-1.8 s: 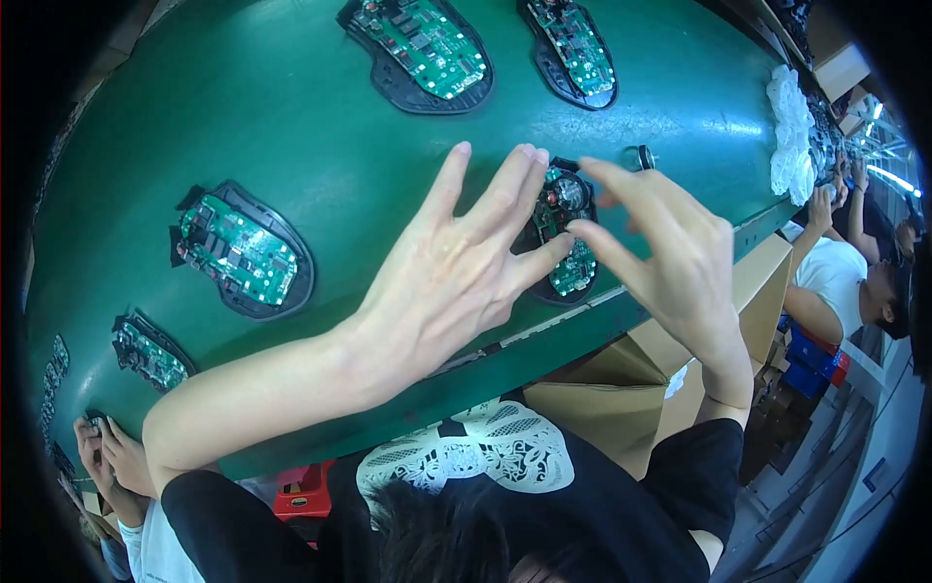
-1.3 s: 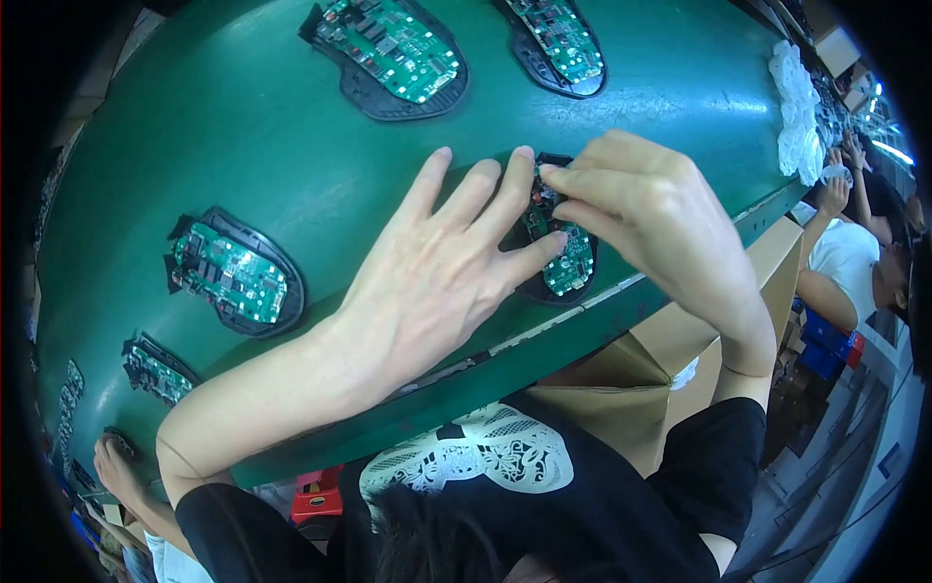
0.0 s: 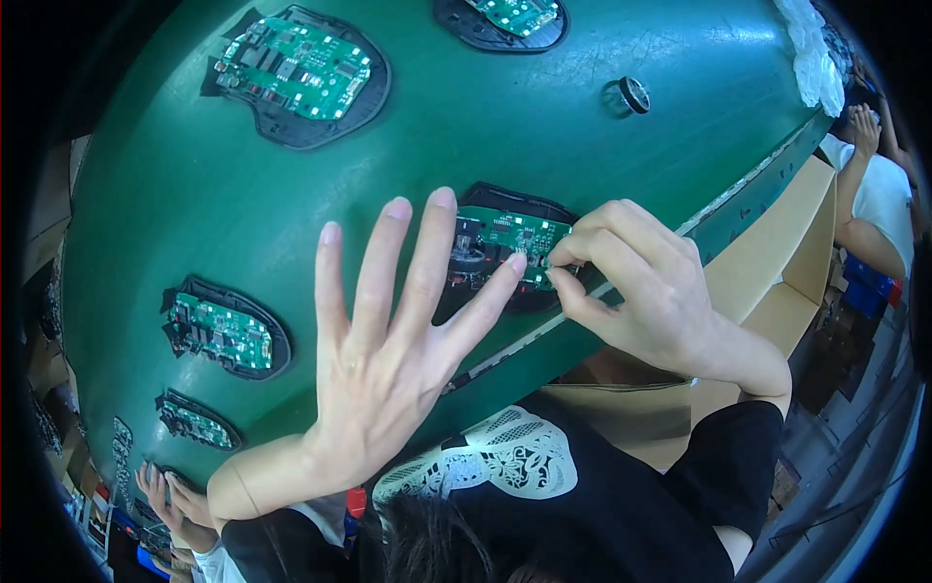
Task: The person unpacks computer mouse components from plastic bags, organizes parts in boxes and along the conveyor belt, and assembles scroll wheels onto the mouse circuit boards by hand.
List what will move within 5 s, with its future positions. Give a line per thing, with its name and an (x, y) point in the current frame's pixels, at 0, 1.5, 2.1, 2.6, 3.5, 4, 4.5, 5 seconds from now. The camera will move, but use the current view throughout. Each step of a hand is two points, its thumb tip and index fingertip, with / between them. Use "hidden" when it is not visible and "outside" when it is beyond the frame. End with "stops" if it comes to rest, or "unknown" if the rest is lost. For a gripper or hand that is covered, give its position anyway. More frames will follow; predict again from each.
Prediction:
black mouse base with green circuit board: (507, 248) (513, 264) (751, 31) hidden hidden hidden hidden hidden
black mouse base with green circuit board: (502, 15) (502, 15) (502, 15) outside (465, 206) (479, 210) (499, 212) (501, 214)
black-rimmed scroll wheel: (467, 258) (480, 228) hidden hidden hidden hidden hidden hidden
black-rimmed scroll wheel: (631, 96) (631, 96) (631, 96) (631, 96) (631, 96) (559, 150) (473, 168) (481, 173)
left hand: (425, 312)/(505, 262) (340, 315)/(325, 152) (526, 102)/outside (572, 40)/outside (494, 301)/(512, 197) (440, 303)/(469, 215) (423, 282)/(477, 218) (426, 281)/(487, 215)
right hand: (567, 266)/(571, 256) (560, 300)/(558, 202) (709, 54)/(739, 30) unknown

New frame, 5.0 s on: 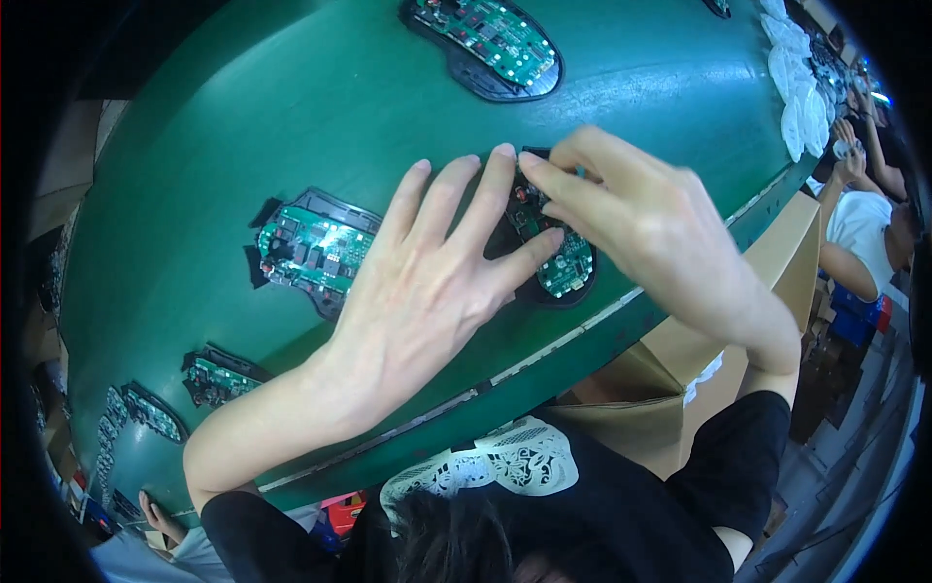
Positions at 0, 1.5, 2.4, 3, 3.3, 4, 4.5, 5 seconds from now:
black mouse base with green circuit board: (553, 233) (546, 242) (550, 237) (557, 239) (625, 194) outside stops
black-rimmed scroll wheel: (542, 197) (515, 232) (518, 230) (516, 233) hidden hidden hidden hidden
left hand: (483, 287)/(548, 232) (453, 298)/(543, 261) (455, 294)/(555, 258) (473, 296)/(563, 251) (389, 293)/(458, 178) unknown
right hand: (577, 215)/(531, 165) (589, 292)/(601, 270) (589, 285)/(602, 271) (569, 322)/(582, 276) (617, 264)/(636, 216) (712, 34)/(721, 2) (645, 196)/(652, 157) (599, 259)/(605, 244)

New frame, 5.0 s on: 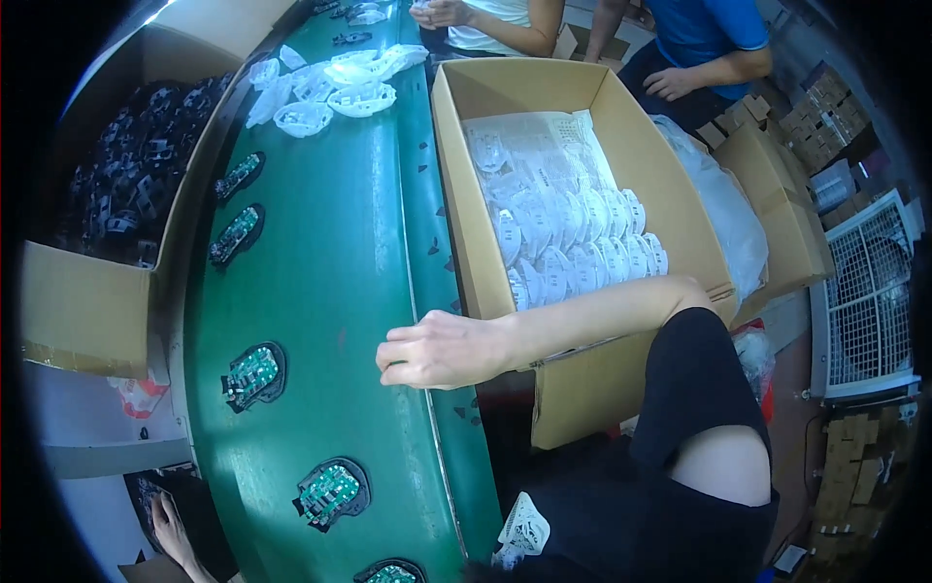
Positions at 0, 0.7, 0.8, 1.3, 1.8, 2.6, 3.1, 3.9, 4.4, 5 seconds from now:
black mouse base with green circuit board: (255, 376) (255, 376) (255, 376) (255, 376) (255, 376) (404, 439) (372, 435) (372, 428) (359, 436) (370, 417)
handful of black-rimmed scroll wheels: hidden (269, 495) (334, 489) (292, 474) stops
black-rimmed scroll wheel: hidden hidden (373, 484) (426, 469) (310, 348) (336, 312) (340, 381) (336, 453) (340, 444) (360, 425)
left hand: (157, 499)/(153, 496) (283, 491)/(267, 490) (342, 486)/(328, 497) (304, 473)/(290, 473) (358, 393)/(314, 363) (461, 460)/(403, 413) (434, 447)/(376, 410) (439, 464)/(385, 430) (431, 461)/(385, 427) (423, 457)/(384, 415)
right hand: (407, 378)/(391, 376) (393, 352)/(375, 355) (378, 380)/(361, 383) (460, 459)/(423, 459) (312, 336)/(314, 328) (343, 294)/(342, 292) (354, 364)/(340, 352) (368, 429)/(336, 436) (390, 407)/(340, 426) (391, 375)/(351, 399)

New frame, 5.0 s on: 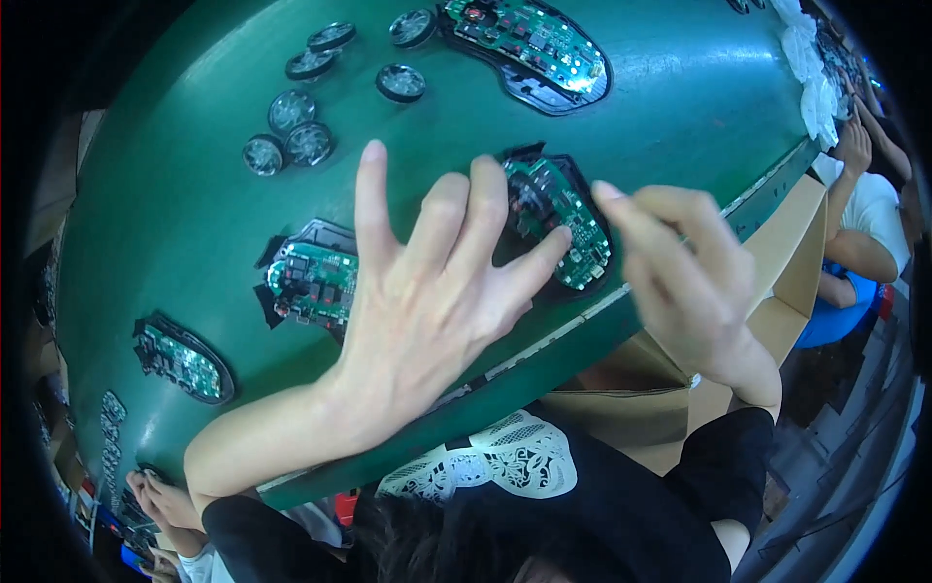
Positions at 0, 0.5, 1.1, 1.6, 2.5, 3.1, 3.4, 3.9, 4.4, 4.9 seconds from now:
black mouse base with green circuit board: (556, 219) (550, 234) (559, 227) (567, 225) (713, 59) outside stops
black mouse base with green circuit board: (527, 47) (527, 47) (527, 47) (527, 47) (531, 34) outside (408, 329) (410, 223) (352, 288) (363, 278)
black mouse base with green circuit board: (317, 281) (317, 281) (317, 281) (317, 281) (317, 281) (317, 281) (317, 281) (345, 99) (342, 78) (342, 78)
black-rimmed scroll wheel: (530, 203) (515, 232) (527, 228) (534, 221) hidden hidden hidden hidden hidden hidden
black-rimmed scroll wheel: hidden hidden hidden hidden hidden hidden hidden outside (427, 188) (311, 270)
left hand: (485, 297)/(557, 234) (466, 309)/(552, 257) (479, 302)/(568, 253) (479, 298)/(571, 245) (482, 45)/outside outside (350, 377)/(375, 269) (338, 262)/(367, 166) (282, 331)/(341, 256) (374, 360)/(378, 279)
right hand: (630, 237)/(598, 192) (588, 288)/(604, 268) (601, 281)/(614, 265) (616, 290)/(611, 258) (697, 94)/(716, 52) (686, 15)/outside (577, 65)/(552, 10) outside (469, 193)/(380, 158) (365, 266)/(257, 254)

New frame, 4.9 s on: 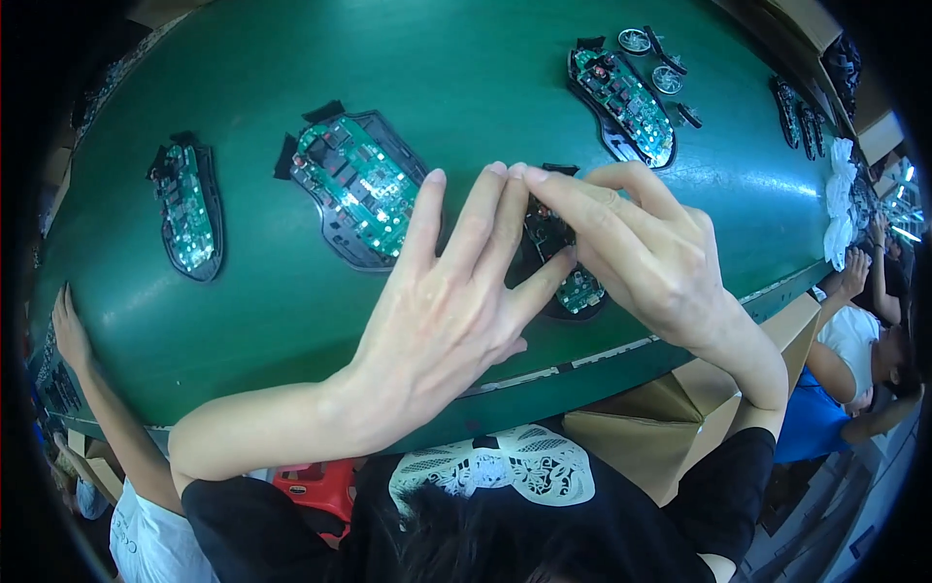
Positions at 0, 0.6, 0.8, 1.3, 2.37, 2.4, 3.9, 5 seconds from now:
black mouse base with green circuit board: (565, 248) (579, 245) (578, 243) (578, 244) (559, 249) (560, 250) (591, 244) (639, 241)
black-rimmed scroll wheel: (550, 216) (570, 211) (567, 210) (562, 216) (533, 243) (533, 243) (566, 234) hidden
left hand: (490, 335)/(563, 257) (495, 314)/(569, 250) (498, 297)/(553, 249) (492, 292)/(570, 251) (488, 297)/(561, 267) (489, 298)/(561, 268) (513, 287)/(598, 255) (377, 412)/(235, 360)
right hand: (577, 238)/(534, 172) (603, 237)/(575, 180) (607, 256)/(568, 183) (655, 253)/(624, 184) (600, 301)/(608, 279) (600, 302)/(608, 279) (622, 299)/(631, 268) (615, 299)/(666, 218)

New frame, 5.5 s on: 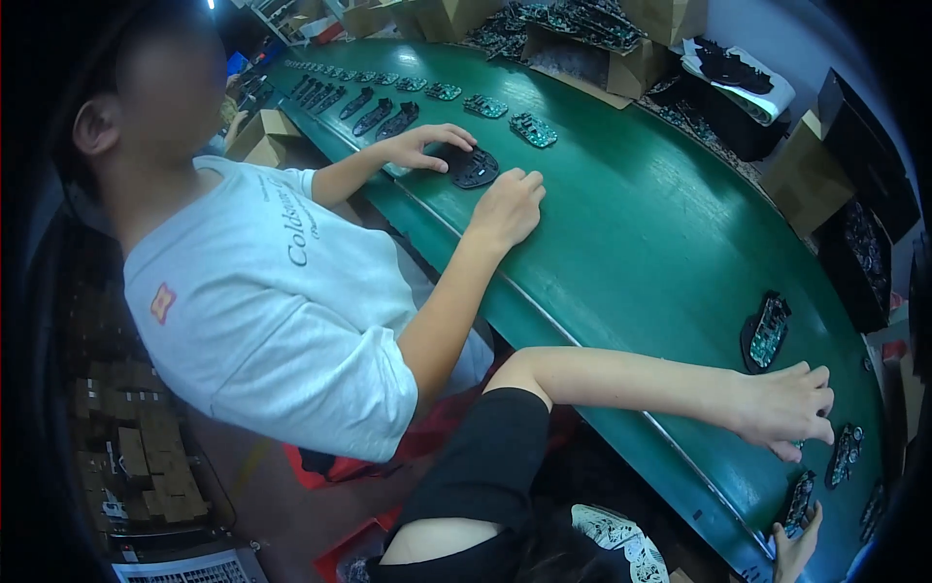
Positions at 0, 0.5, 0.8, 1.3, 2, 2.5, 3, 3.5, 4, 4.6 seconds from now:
black mouse base with green circuit board: (798, 504) (809, 488) (785, 486) (749, 438) (747, 443) (750, 440) (754, 441) (872, 478) (876, 467) hidden
black-rimmed scroll wheel: hidden hidden (771, 479) (729, 428) (723, 441) (726, 441) (735, 426) hidden hidden hidden
left hand: (785, 466)/(816, 441) (767, 530)/(814, 443) (751, 433)/(791, 362) (690, 463)/(744, 442) (702, 465)/(742, 449) (705, 459)/(746, 447) (460, 162)/(456, 151) (457, 174)/(462, 161) (725, 481)/(768, 438) (819, 498)/(845, 476)
right hand: (778, 525)/(811, 504) (776, 521)/(833, 482) (753, 521)/(802, 482) (750, 487)/(781, 444) (749, 477)/(761, 459) (756, 485)/(763, 461) (726, 482)/(767, 440) (858, 485)/(869, 495) (860, 469)/(875, 461) (854, 434)/(870, 420)

